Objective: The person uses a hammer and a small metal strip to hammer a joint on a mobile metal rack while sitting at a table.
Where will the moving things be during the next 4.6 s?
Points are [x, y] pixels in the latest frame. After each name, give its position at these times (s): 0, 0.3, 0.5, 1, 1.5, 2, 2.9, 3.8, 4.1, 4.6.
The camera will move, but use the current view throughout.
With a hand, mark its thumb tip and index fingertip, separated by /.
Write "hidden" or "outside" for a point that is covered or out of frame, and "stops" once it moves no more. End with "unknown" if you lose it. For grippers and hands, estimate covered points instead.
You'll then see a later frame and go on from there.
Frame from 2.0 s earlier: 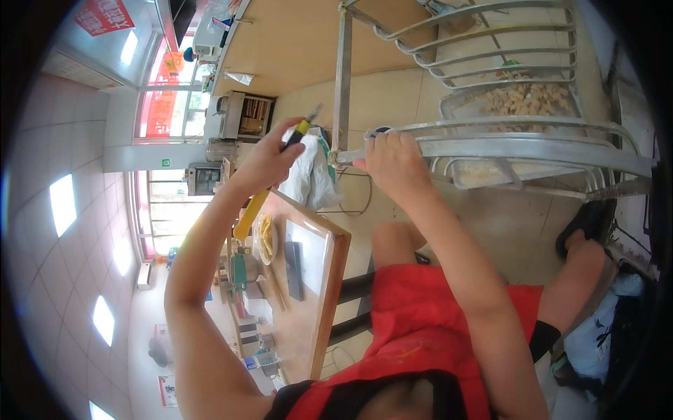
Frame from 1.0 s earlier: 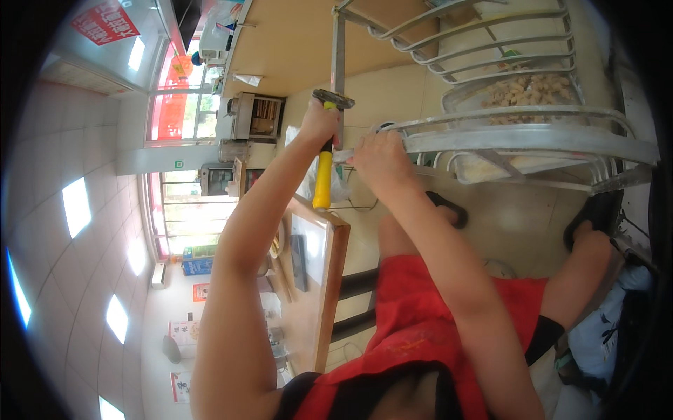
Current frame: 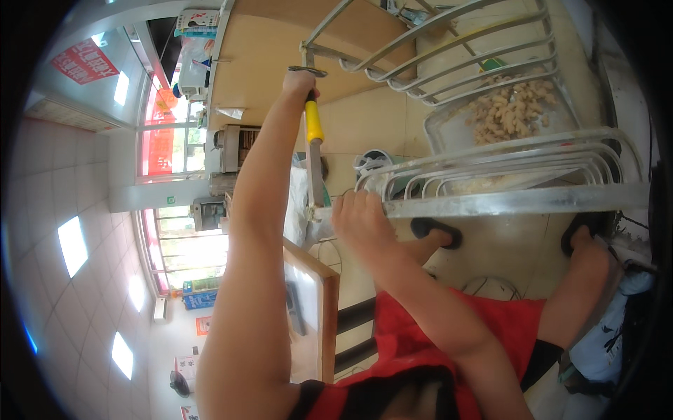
hammer with yellow and black handle: [311, 103] [299, 83] [301, 86] [289, 135] [282, 184] [282, 237] [259, 228] [315, 247] [286, 209] [253, 172]
wheeled metal tray rack: [463, 126] [462, 130] [463, 121] [453, 109] [425, 127] [447, 122] [422, 118] [445, 143] [449, 155] [470, 153]
left hand: [312, 77]/[315, 78] [303, 59]/[304, 60] [304, 58]/[304, 64] [284, 97]/[285, 101] [281, 140]/[283, 145] [280, 200]/[286, 191] [262, 225]/[261, 215] [340, 221]/[335, 202] [297, 200]/[296, 195] [323, 173]/[306, 177]
right hand: [346, 212]/[355, 211] [347, 219]/[359, 219] [345, 221]/[357, 216] [350, 225]/[363, 212] [354, 219]/[373, 205] [451, 184]/[469, 165] [468, 145]/[495, 116] [420, 190]/[445, 176] [422, 194]/[448, 180] [410, 202]/[435, 184]

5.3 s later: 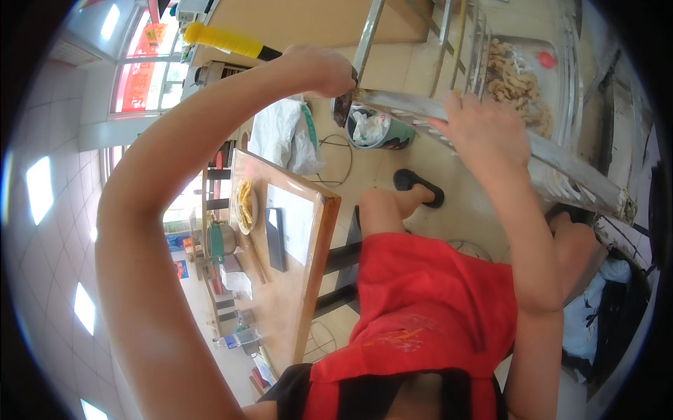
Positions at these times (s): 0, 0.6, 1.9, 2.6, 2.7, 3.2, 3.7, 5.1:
hammer with yellow and black handle: [276, 56] [287, 65] [289, 50] [346, 105] [347, 107] [290, 65] [350, 85] [417, 148]
wheeled metal tray rack: [494, 89] [480, 81] [486, 75] [498, 99] [495, 102] [478, 90] [476, 89] [465, 82]
left hand: [348, 82]/[330, 83] [358, 84]/[331, 85] [357, 68]/[334, 72] [342, 91]/[342, 78] [339, 91]/[340, 80] [361, 69]/[334, 75] [370, 69]/[347, 78] [413, 136]/[431, 153]
right hand: [439, 123]/[461, 109] [441, 123]/[465, 110] [451, 108]/[479, 99] [445, 107]/[473, 97] [443, 106]/[472, 96] [448, 108]/[476, 98] [453, 109]/[482, 99] [476, 101]/[504, 88]

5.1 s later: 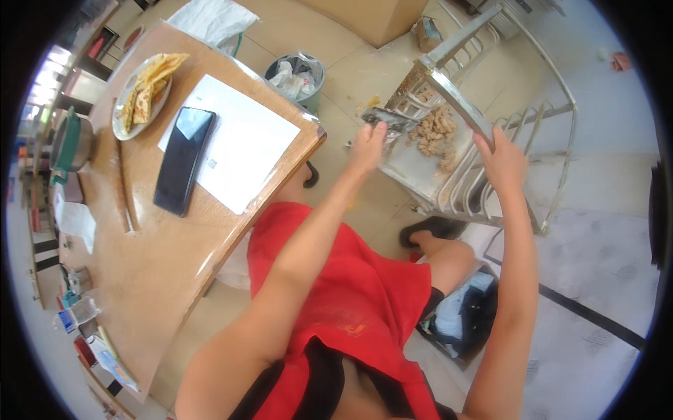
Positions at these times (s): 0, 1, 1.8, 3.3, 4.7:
hammer with yellow and black handle: [374, 131] [379, 121] [375, 121] [358, 59] [433, 139]
wheeled metal tray rack: [473, 121] [448, 103] [451, 106] stops
left hand: [382, 121]/[382, 142] [390, 99]/[388, 118] [402, 97]/[390, 114] [428, 73]/[398, 66] [421, 94]/[433, 113]
right hand: [476, 137]/[493, 142] [454, 115]/[469, 114] [457, 122]/[468, 110] [461, 119]/[471, 110] [459, 115]/[467, 104]

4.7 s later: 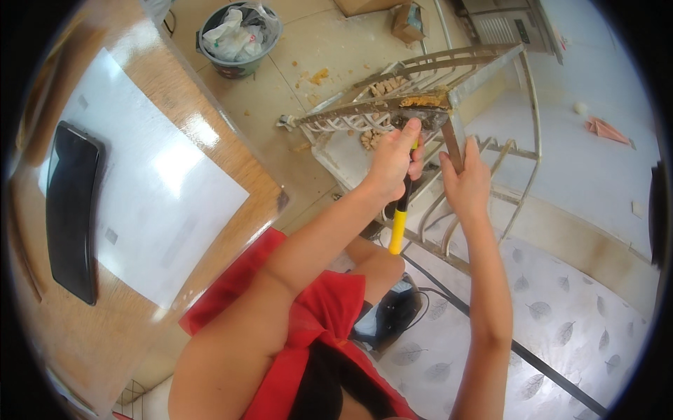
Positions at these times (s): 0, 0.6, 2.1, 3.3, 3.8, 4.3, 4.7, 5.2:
hammer with yellow and black handle: [408, 176] [416, 168] [409, 176] [414, 187] [320, 120] [341, 153] [365, 145] [349, 142]
wheeled metal tray rack: [442, 142] [443, 138] [449, 142] [457, 161] [439, 156] [447, 162] stops
left hand: [414, 118]/[417, 143] [395, 96]/[410, 119] [391, 120]/[406, 141] [420, 125]/[424, 142] [328, 115]/[323, 134] [382, 145]/[355, 150] [407, 149]/[387, 145] [390, 148]/[365, 145]
right hand: [444, 155]/[458, 144] [445, 158]/[457, 155] [443, 145]/[456, 151] [457, 145]/[447, 135] [460, 167]/[466, 155] [469, 190]/[473, 186] [466, 196]/[474, 189] [467, 197]/[474, 187]

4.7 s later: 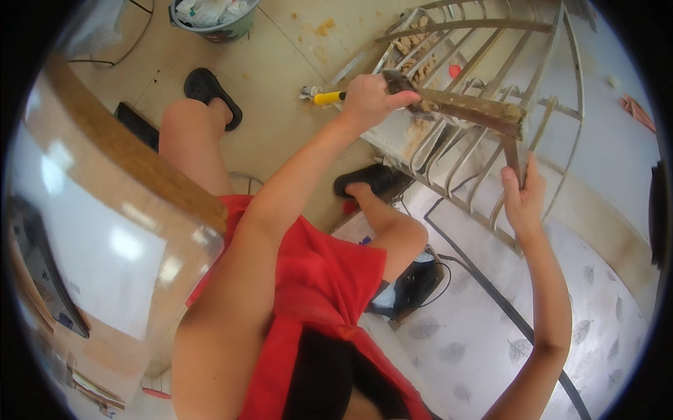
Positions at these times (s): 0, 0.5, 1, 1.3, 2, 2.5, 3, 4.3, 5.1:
hammer with yellow and black handle: [366, 94] [348, 92] [346, 93] [341, 97] [399, 81] [373, 91] [320, 75] [315, 97] [318, 109]
wheeled metal tray rack: [478, 115] [477, 112] [475, 111] [475, 113] [478, 116] [481, 112] [472, 110] [465, 111] [473, 125]
left hand: [422, 98]/[397, 93] [400, 97]/[370, 94] [407, 95]/[384, 93] [404, 91]/[379, 91] [475, 102]/[436, 89] [451, 91]/[403, 87] [330, 66]/[318, 91] [323, 100]/[313, 109] [359, 89]/[352, 101]

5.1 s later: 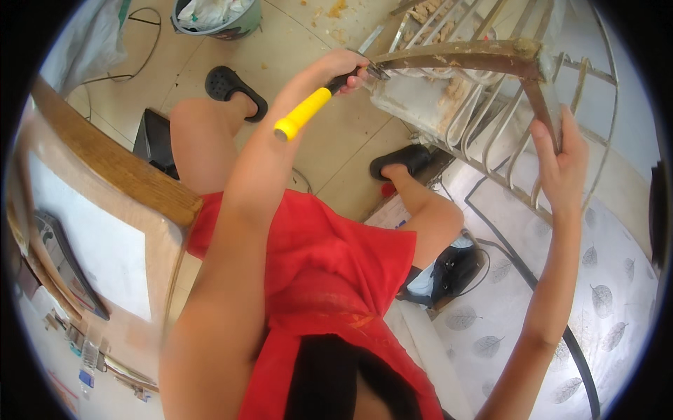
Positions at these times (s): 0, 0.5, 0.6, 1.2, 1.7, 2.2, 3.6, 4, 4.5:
hammer with yellow and black handle: [331, 88] [320, 125] [339, 102] [329, 114] [326, 115] [339, 115] [367, 107] [336, 113] [332, 112]
wheeled metal tray rack: [494, 84] [477, 78] [476, 76] [477, 70] [478, 77] [475, 79] [480, 69] [476, 71] [480, 77]
left hand: [371, 62]/[366, 76] [332, 97]/[328, 96] [342, 105]/[336, 101] [348, 94]/[348, 107] [355, 105]/[342, 119] [365, 104]/[360, 116] [407, 116]/[387, 121] [362, 93]/[359, 107] [363, 95]/[355, 111]
right hand: [531, 120]/[544, 112] [531, 198]/[546, 180] [530, 202]/[547, 181] [503, 210]/[521, 168] [529, 224]/[532, 189] [537, 227]/[540, 208] [520, 183]/[524, 159] [526, 185]/[530, 160] [535, 207]/[536, 181]

